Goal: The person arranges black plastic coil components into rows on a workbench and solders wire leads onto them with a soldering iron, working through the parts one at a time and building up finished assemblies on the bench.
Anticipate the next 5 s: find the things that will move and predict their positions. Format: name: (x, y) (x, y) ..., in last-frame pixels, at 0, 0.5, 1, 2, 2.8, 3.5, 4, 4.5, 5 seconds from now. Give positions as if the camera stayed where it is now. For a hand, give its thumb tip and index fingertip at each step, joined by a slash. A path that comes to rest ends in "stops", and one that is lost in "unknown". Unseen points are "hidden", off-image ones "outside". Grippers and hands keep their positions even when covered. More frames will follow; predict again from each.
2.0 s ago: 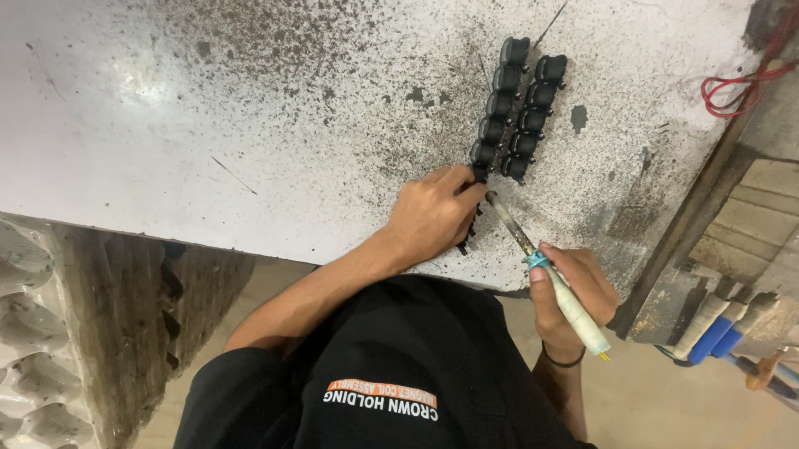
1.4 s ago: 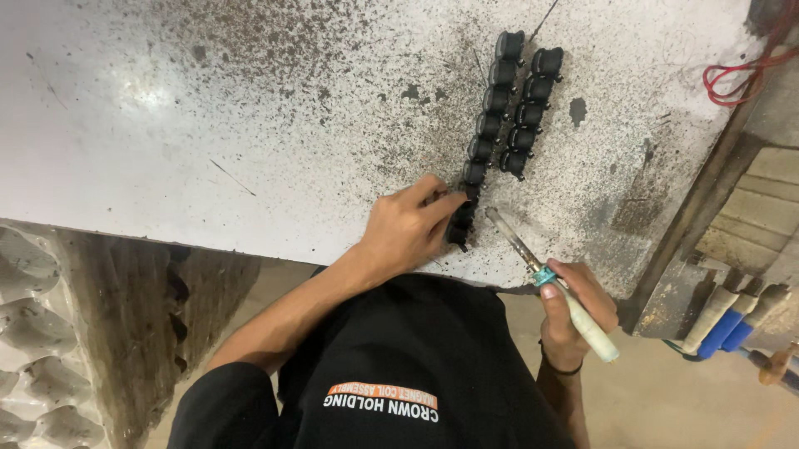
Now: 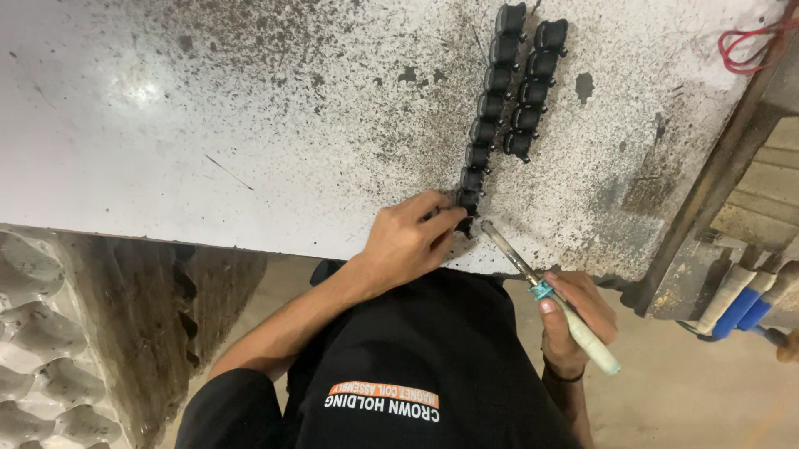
soldering iron with teal collar: (549, 297) (543, 293) (564, 299) (531, 320) (591, 313) (715, 299) stops
soldering iron with cream handle: hidden hidden hidden hidden hidden (727, 306) (712, 285) (607, 294) (565, 277)
thin silver solder wire: hidden hidden hidden hidden hidden (487, 354) (543, 338) (591, 331) (565, 305)
left hand: (451, 231)/(463, 212) (461, 228)/(469, 215) (446, 224)/(452, 208) (453, 252)/(463, 236) (444, 249)/(464, 224) (488, 359)/(514, 376) (530, 326)/(550, 328) (579, 324)/(589, 323) (546, 300)/(563, 295)
right hand: (545, 297)/(552, 273) (532, 288)/(543, 269) (555, 298)/(563, 275) (519, 312)/(529, 297) (593, 319)/(602, 297) (689, 328)/(678, 303) (687, 300)/(704, 305) (587, 314)/(609, 306) (560, 316)/(564, 260)

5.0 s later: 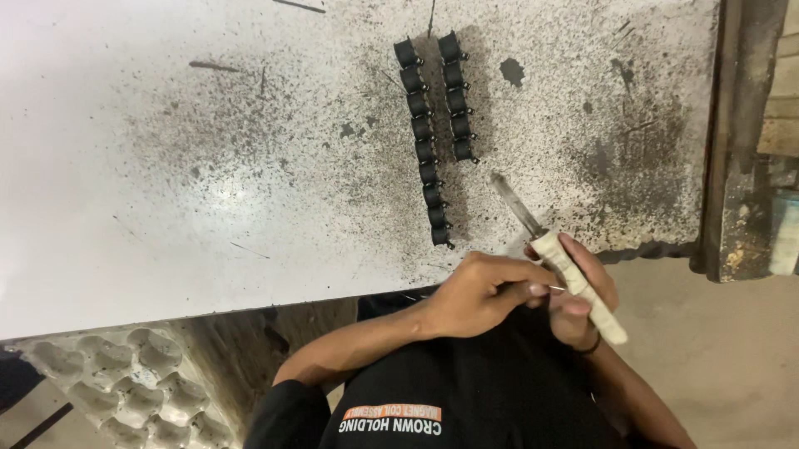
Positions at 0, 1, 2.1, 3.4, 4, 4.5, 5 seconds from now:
soldering iron with cream handle: (557, 257) (532, 299) (542, 295) (560, 274) (539, 272) stops
thin silver solder wire: (556, 288) hidden hidden (428, 258) hidden hidden hidden
left hand: (533, 287)/(549, 278) (438, 256)/(442, 239) (435, 258)/(444, 237) (407, 249)/(417, 235) (436, 234)/(441, 213) stops
right hand: (566, 301)/(564, 237) (530, 300)/(525, 278) (543, 298)/(537, 274) (571, 279)/(560, 254) (543, 274)/(536, 251) (549, 272)/(542, 249) (552, 274)/(545, 249)

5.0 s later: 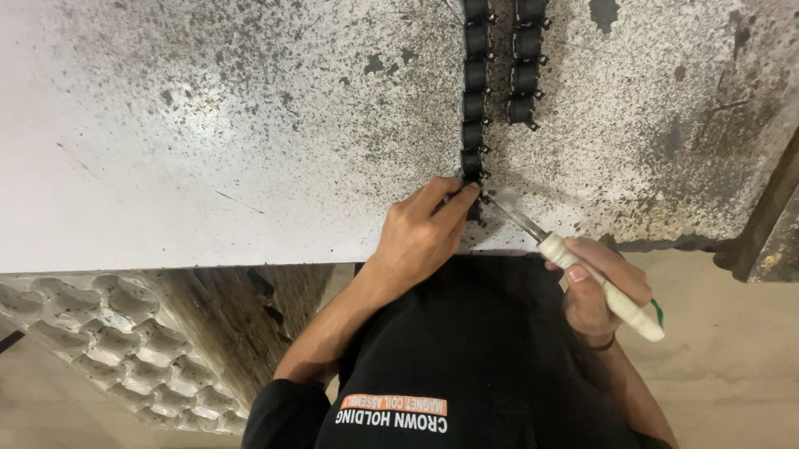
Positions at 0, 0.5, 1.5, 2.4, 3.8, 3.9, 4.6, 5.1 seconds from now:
soldering iron with cream handle: (573, 263) (572, 264) (585, 235) (584, 224) (603, 213) (594, 208) (591, 199) (591, 199)
left hand: (464, 206)/(473, 186) (465, 201)/(473, 187) (452, 184)/(472, 159) (461, 179)/(474, 157) (446, 185)/(447, 166) (445, 159)/(463, 123) (461, 163)/(474, 131) (461, 154)/(477, 125)
right hand: (582, 268)/(578, 240) (584, 265)/(580, 238) (589, 241)/(586, 215) (594, 229)/(586, 203) (617, 219)/(614, 193) (606, 217)/(605, 192) (604, 206)/(596, 178) (604, 205)/(595, 178)

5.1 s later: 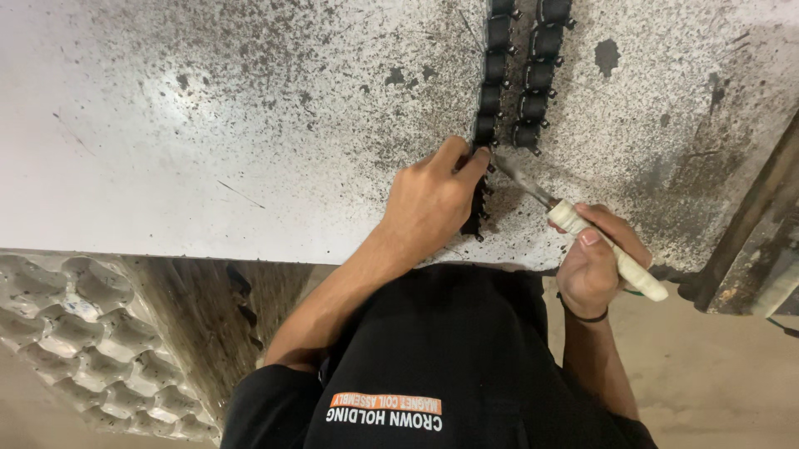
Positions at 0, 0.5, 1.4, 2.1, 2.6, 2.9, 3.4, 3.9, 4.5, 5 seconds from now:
soldering iron with cream handle: (578, 228) (581, 228) (598, 223) (576, 210) (578, 206) (584, 210) (578, 212) (576, 214) (592, 193) (582, 182)
thin silver solder wire: hidden hidden (502, 175) hidden hidden hidden hidden hidden (513, 99) hidden
left hand: (464, 175)/(482, 150) (464, 175)/(481, 155) (442, 197)/(462, 179) (472, 147)/(487, 127) (478, 148)/(483, 133) (472, 145)/(487, 129) (474, 143)/(485, 129) (474, 146)/(487, 128) (473, 101)/(504, 73) (481, 114)/(487, 106)
right hand: (589, 235)/(582, 210) (591, 240)/(587, 213) (617, 230)/(612, 203) (586, 216)/(581, 189) (592, 210)/(584, 187) (589, 218)/(587, 193) (591, 218)/(591, 193) (584, 221)/(583, 195) (603, 201)/(598, 175) (590, 190)/(586, 164)

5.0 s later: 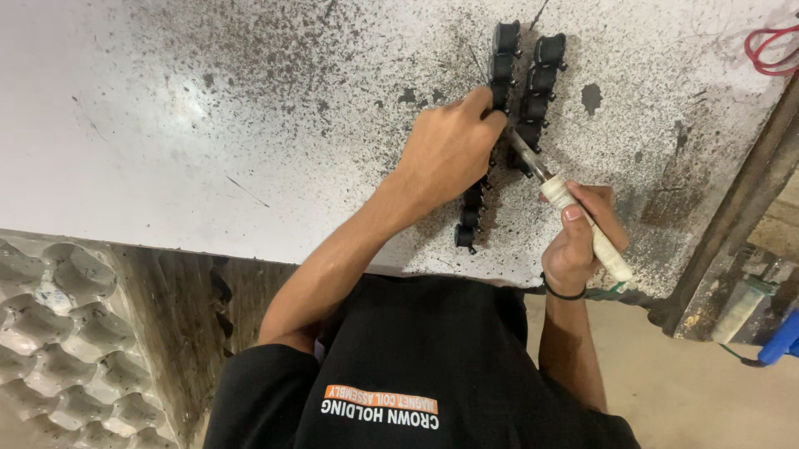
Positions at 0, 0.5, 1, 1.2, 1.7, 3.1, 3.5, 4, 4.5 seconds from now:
soldering iron with cream handle: (567, 202) (569, 199) (569, 199) (570, 204) (579, 199) (575, 170) (579, 169) (577, 168) (586, 168)
left hand: (480, 136)/(486, 128) (476, 130)/(495, 119) (482, 128)/(495, 122) (481, 128)/(492, 122) (478, 133)/(491, 122) (486, 103)/(494, 95) (483, 103)/(502, 91) (487, 102)/(499, 95) (487, 102)/(505, 89)
right hand: (574, 209)/(571, 186) (583, 204)/(575, 185) (580, 209)/(574, 186) (585, 209)/(580, 188) (582, 206)/(578, 187) (588, 180)/(583, 158) (592, 177)/(586, 156) stops

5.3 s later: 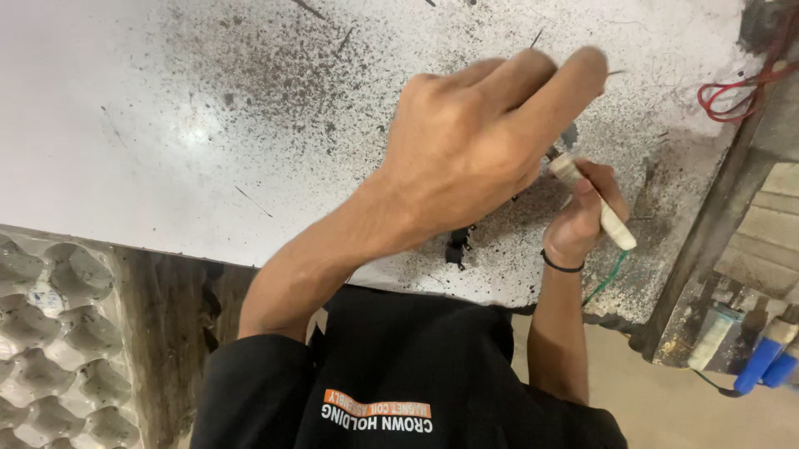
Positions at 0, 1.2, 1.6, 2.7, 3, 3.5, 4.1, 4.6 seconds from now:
soldering iron with cream handle: (571, 176) (562, 169) (567, 168) (576, 150) stops
thin silver solder wire: (614, 72) hidden hidden (572, 22) hidden hidden hidden hidden
left hand: (513, 105)/(545, 86) (479, 110)/(484, 104) (489, 108)/(490, 101) (512, 52)/(543, 28) (482, 84)/(495, 73) (492, 85)/(496, 78) (486, 81)/(493, 78) (482, 82)/(494, 76)
right hand: (590, 180)/(582, 162) (572, 175)/(568, 154) (578, 176)/(572, 156) (587, 152)/(583, 135) (579, 154)/(577, 133) stops

